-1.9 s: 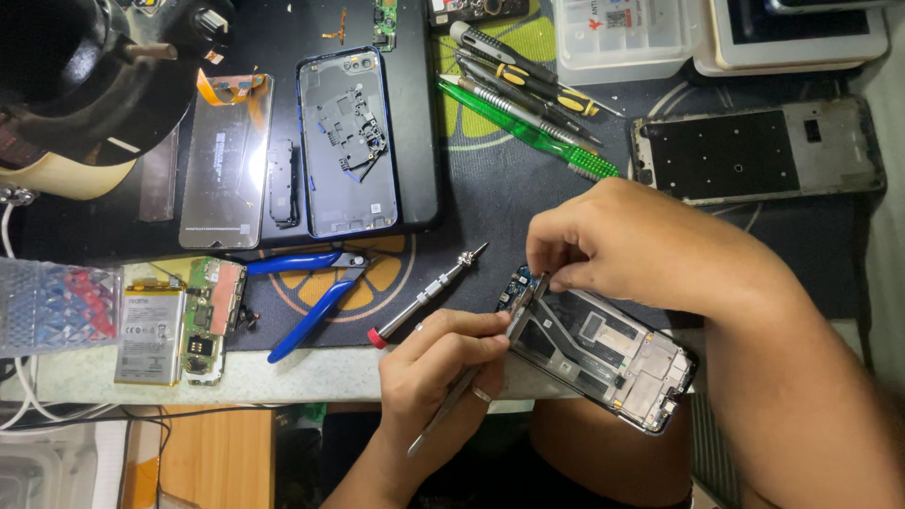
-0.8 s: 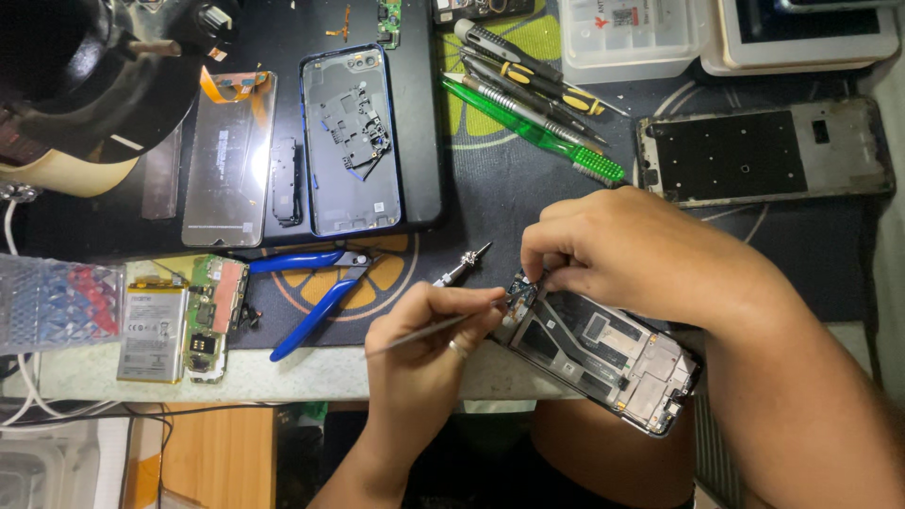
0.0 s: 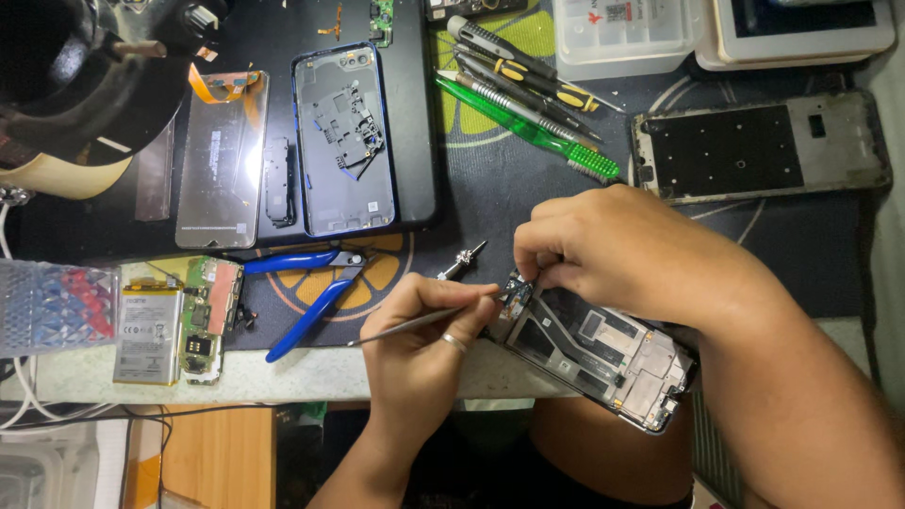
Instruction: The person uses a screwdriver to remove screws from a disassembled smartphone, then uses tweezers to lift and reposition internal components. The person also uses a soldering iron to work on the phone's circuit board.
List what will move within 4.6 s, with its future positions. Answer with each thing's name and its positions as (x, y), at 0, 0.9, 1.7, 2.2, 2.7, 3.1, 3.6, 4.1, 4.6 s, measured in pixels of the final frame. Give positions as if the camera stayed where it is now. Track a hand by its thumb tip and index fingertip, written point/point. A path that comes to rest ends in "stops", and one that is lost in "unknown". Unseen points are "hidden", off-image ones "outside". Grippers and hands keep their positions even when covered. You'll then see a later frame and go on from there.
thin metal pry tool: (421, 321) (410, 323) (233, 408) (375, 281) (386, 268) (360, 308) stops
silver craft knife with ribbed grip: (518, 107) (518, 107) (518, 107) (518, 107) (518, 107) (518, 107) (518, 107) (555, 69) (430, 249)
left hand: (483, 305)/(471, 301) (473, 301)/(460, 297) (293, 374)/(274, 358) (367, 296)/(370, 273) (360, 301)/(373, 279) (418, 311)/(419, 295) (493, 335)/(501, 318) (494, 343)/(503, 322) (476, 297)/(446, 269)
right hand: (540, 288)/(526, 268) (531, 282)/(522, 246) (546, 276)/(537, 241) (648, 81)/(675, 125) (633, 91)/(646, 96) (582, 150)/(589, 153) (580, 152)/(590, 147) (625, 97)/(637, 72) (519, 279)/(532, 263)

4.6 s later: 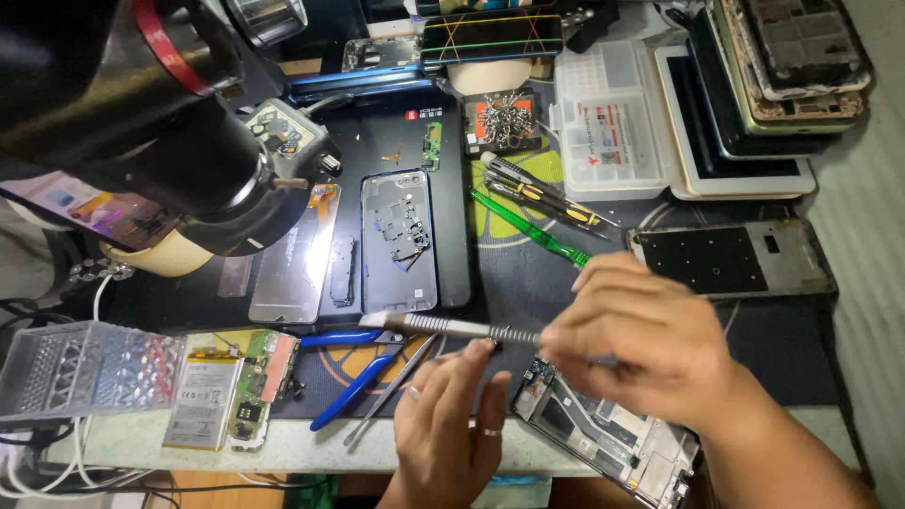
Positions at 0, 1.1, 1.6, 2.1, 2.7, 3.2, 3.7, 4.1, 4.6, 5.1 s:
silver craft knife with ribbed grip: (474, 329) (469, 413) (476, 409) (475, 408) (475, 410) (483, 415) (487, 419) (479, 417) (463, 399) (457, 387)
left hand: (500, 376)/(477, 348) (446, 431)/(461, 402) (448, 429)/(468, 396) (456, 428)/(466, 397) (447, 430)/(468, 399) (468, 441)/(483, 410) (474, 441)/(487, 428) (460, 438)/(475, 428) (440, 424)/(447, 413) (428, 413)/(442, 396)
right hand: (542, 359)/(554, 345) (563, 383)/(537, 339) (573, 385)/(538, 347) (574, 386)/(535, 346) (574, 386)/(535, 345) (572, 389)/(567, 381) (563, 382)/(553, 338) (564, 377)/(556, 339) (564, 384)/(552, 370) (567, 389)/(563, 373)

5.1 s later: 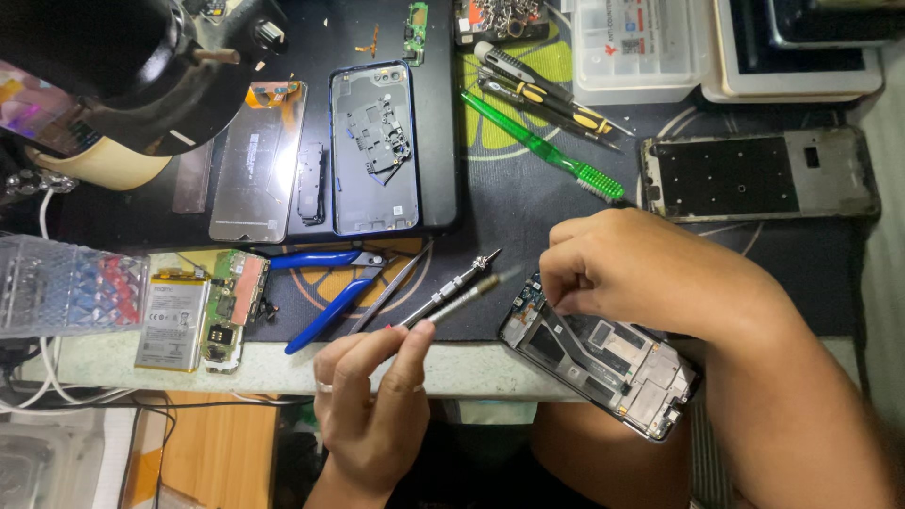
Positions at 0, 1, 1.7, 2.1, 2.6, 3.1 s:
silver craft knife with ribbed grip: (441, 312) (525, 179) (427, 309) (453, 363) (470, 362) (477, 367)
left hand: (412, 337)/(424, 321) (567, 234)/(565, 215) (418, 327)/(402, 312) (432, 395)/(431, 377) (446, 402)/(460, 355) (450, 409)/(465, 361)
right hand: (559, 316)/(555, 300) (580, 180)/(570, 162) (573, 189)/(572, 166) (562, 282)/(542, 250) (557, 309)/(526, 273) (558, 309)/(527, 273)

